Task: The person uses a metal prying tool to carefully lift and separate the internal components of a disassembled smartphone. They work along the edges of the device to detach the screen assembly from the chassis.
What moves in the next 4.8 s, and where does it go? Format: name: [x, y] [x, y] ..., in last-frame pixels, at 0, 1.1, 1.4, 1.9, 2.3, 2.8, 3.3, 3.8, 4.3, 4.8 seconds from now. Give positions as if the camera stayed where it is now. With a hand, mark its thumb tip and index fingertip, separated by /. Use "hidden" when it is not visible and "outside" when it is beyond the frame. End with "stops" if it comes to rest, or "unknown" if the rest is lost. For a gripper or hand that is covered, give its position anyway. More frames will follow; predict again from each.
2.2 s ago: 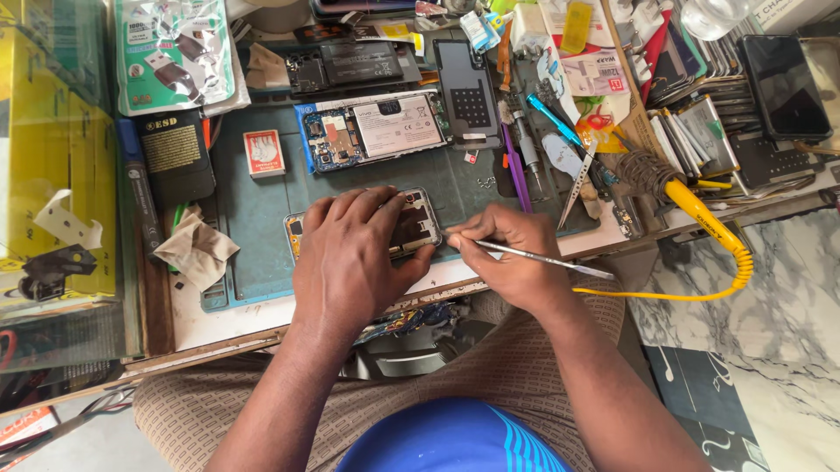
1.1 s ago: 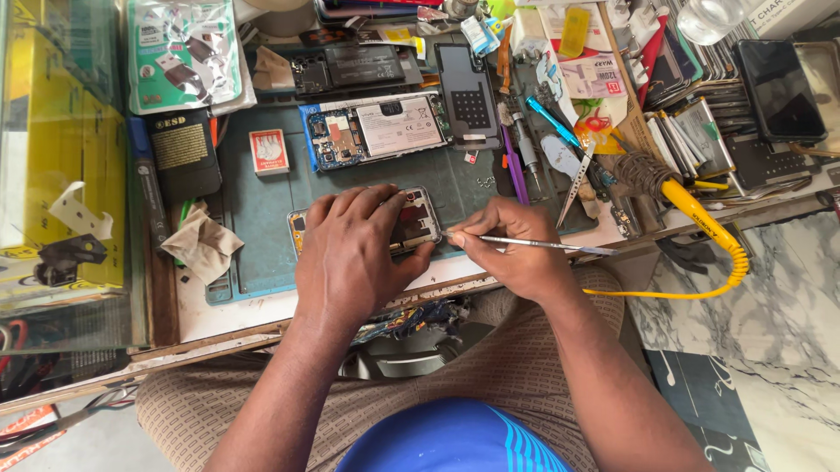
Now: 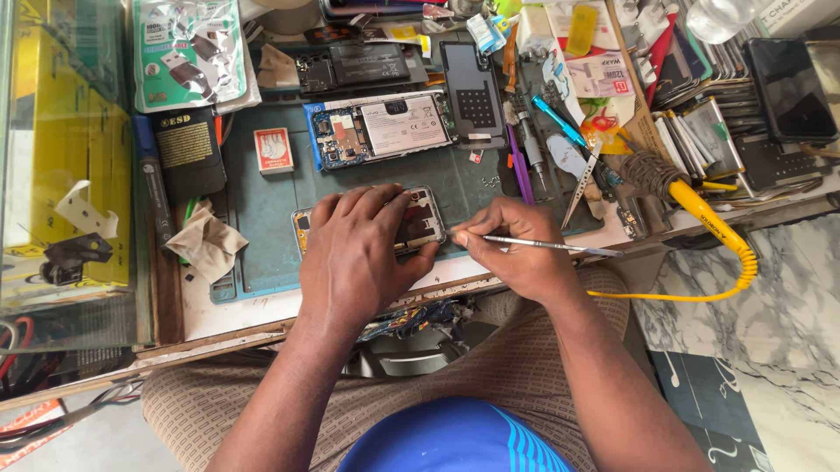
thin metal prying tool: [534, 244] [545, 280] [528, 254] [516, 201] [538, 214] [544, 215] [538, 215] [550, 218] [552, 220] [556, 212]
opened smartphone with orange flex cables: [369, 227] [385, 248] [385, 246] [390, 216] [411, 223] stops
left hand: [429, 248]/[406, 196] [450, 279]/[427, 230] [444, 274]/[424, 226] [444, 228]/[428, 188] [468, 238]/[452, 200] [476, 237]/[460, 199] stops
right hand: [463, 237]/[477, 238] [483, 275]/[494, 276] [475, 265]/[489, 263] [467, 223]/[481, 220] [492, 230]/[503, 227] [500, 229]/[511, 226] [493, 234]/[502, 228] [503, 232]/[514, 229] [502, 233]/[514, 231] [512, 218]/[510, 215]

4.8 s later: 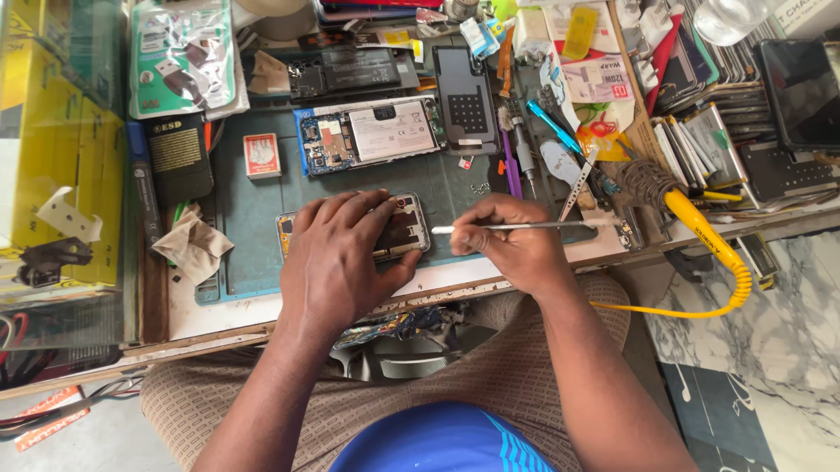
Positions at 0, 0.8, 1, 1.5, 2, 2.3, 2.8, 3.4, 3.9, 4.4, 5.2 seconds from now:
thin metal prying tool: [522, 226] [499, 237] [498, 236] [448, 233] [437, 224] [496, 214] [531, 236] [497, 216] [465, 179] [465, 157] [464, 167]
opened smartphone with orange flex cables: [353, 232] [342, 238] [345, 236] [343, 231] [347, 229] [347, 229] [347, 229] [338, 216] [331, 216] stops
left hand: [411, 257]/[389, 201] [379, 259]/[345, 197] [320, 252]/[296, 208] [281, 245]/[273, 206] [110, 261]/[145, 183] [179, 295]/[178, 193] [395, 322]/[343, 234] [341, 270]/[280, 195] [376, 250]/[330, 177] [368, 224]/[326, 161] [369, 216]/[329, 155]
right hand: [459, 232]/[458, 228] [435, 233]/[430, 222] [437, 233]/[430, 222] [382, 243]/[384, 245] [392, 239]/[383, 241] [440, 222]/[430, 218] [462, 244]/[452, 235] [423, 228]/[421, 227] [401, 183]/[405, 175] [395, 160]/[399, 158] [388, 160]/[398, 163]

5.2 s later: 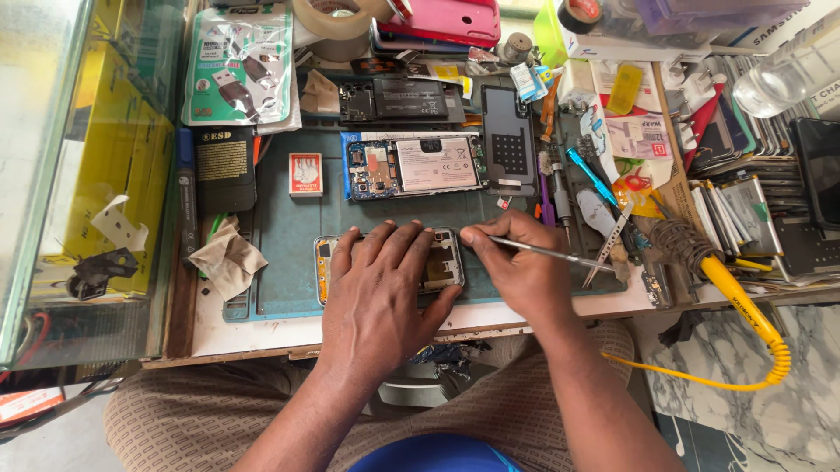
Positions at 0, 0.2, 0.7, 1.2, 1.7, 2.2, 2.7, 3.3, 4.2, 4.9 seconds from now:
thin metal prying tool: [538, 250] [539, 253] [540, 263] [537, 247] [539, 248] [543, 249] [546, 254] [548, 250] [579, 257] [580, 262]
left hand: [455, 290]/[423, 230] [455, 295]/[424, 234] [458, 297]/[430, 236] [459, 293]/[428, 233] [459, 296]/[427, 236] [461, 300]/[429, 241] [464, 305]/[432, 245] [466, 304]/[435, 244] [466, 303]/[458, 229] [445, 313]/[445, 235]
right hand: [468, 234]/[475, 237] [472, 236]/[479, 239] [475, 236]/[486, 241] [471, 233]/[482, 243] [471, 235]/[483, 244] [473, 235]/[485, 242] [477, 237]/[485, 245] [477, 238]/[489, 245] [522, 230]/[523, 232] [526, 229]/[522, 223]

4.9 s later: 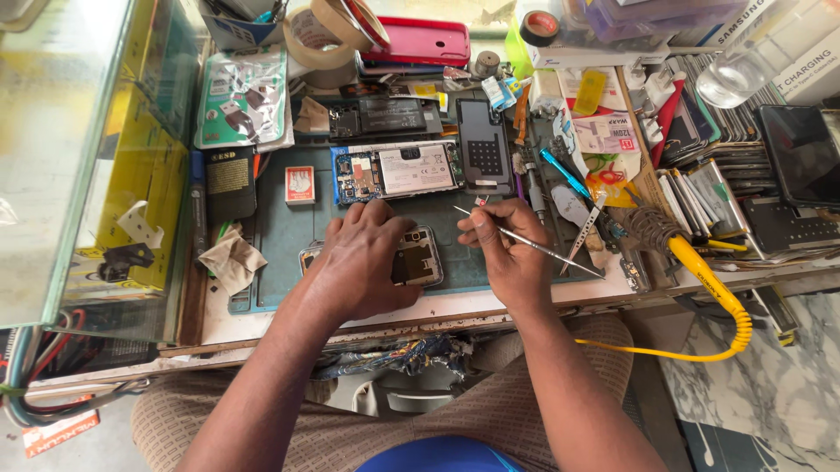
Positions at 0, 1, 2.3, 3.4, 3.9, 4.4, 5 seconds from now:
thin metal prying tool: [529, 243] [534, 237] [518, 249] [539, 236] [551, 231] [542, 239] [565, 239]
opened smartphone with orange flex cables: [371, 262] [381, 253] [411, 251] [402, 252] [399, 250] [397, 255] [393, 252]
left hand: [409, 296]/[408, 226] [423, 277]/[425, 198] [432, 294]/[431, 215] [411, 294]/[412, 215] [408, 290]/[403, 216] [419, 289]/[406, 218] [422, 291]/[398, 211]
right hand: [477, 216]/[476, 211] [481, 210]/[481, 207] [469, 231]/[481, 219] [514, 206]/[506, 185] [511, 211]/[493, 197] [500, 216]/[494, 198] [509, 225]/[496, 220]

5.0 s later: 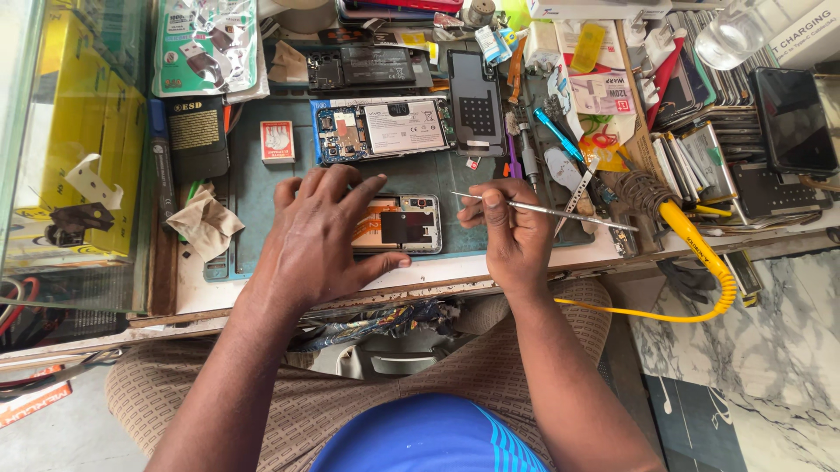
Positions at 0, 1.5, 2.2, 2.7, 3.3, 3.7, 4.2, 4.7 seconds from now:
thin metal prying tool: [545, 211] [366, 234] [525, 267] [523, 275] [514, 223] [509, 239] [497, 244] [505, 243]
opened smartphone with orange flex cables: [371, 224] [360, 229] [361, 228] [363, 221] [359, 213] stops
left hand: [402, 264]/[377, 181] outside [378, 313]/[374, 295] [403, 261]/[382, 189] [401, 249]/[379, 178] stops
right hand: [490, 197]/[477, 192] [341, 237]/[307, 206] [483, 249]/[461, 221] [467, 256]/[464, 251] [462, 196]/[456, 185] [463, 218]/[462, 201] [457, 221]/[458, 203] [466, 221]/[465, 207]

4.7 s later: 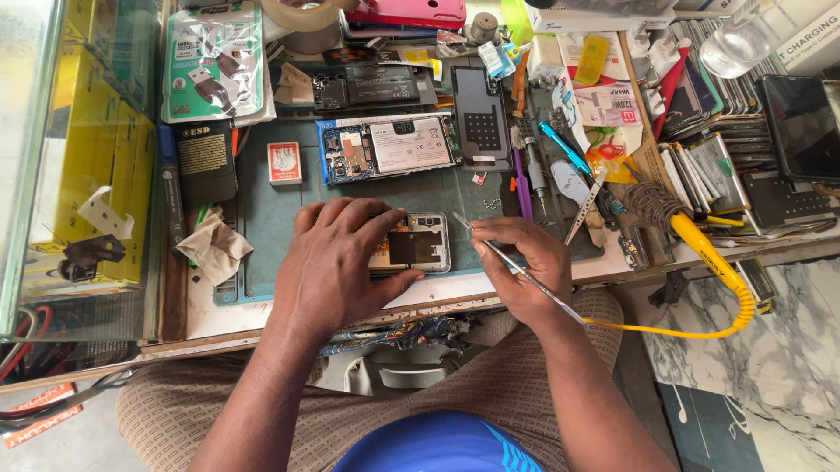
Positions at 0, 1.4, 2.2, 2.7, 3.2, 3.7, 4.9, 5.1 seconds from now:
thin metal prying tool: [520, 270] [515, 275] [452, 190] [514, 227] [530, 247] [520, 266] [530, 291] [529, 300]
right hand: [480, 248]/[479, 234] [458, 275]/[457, 266] [442, 239]/[446, 241] [462, 255]/[461, 256] [470, 265]/[470, 265] [465, 271]/[466, 268] [469, 283]/[477, 276] [467, 293]/[481, 287]

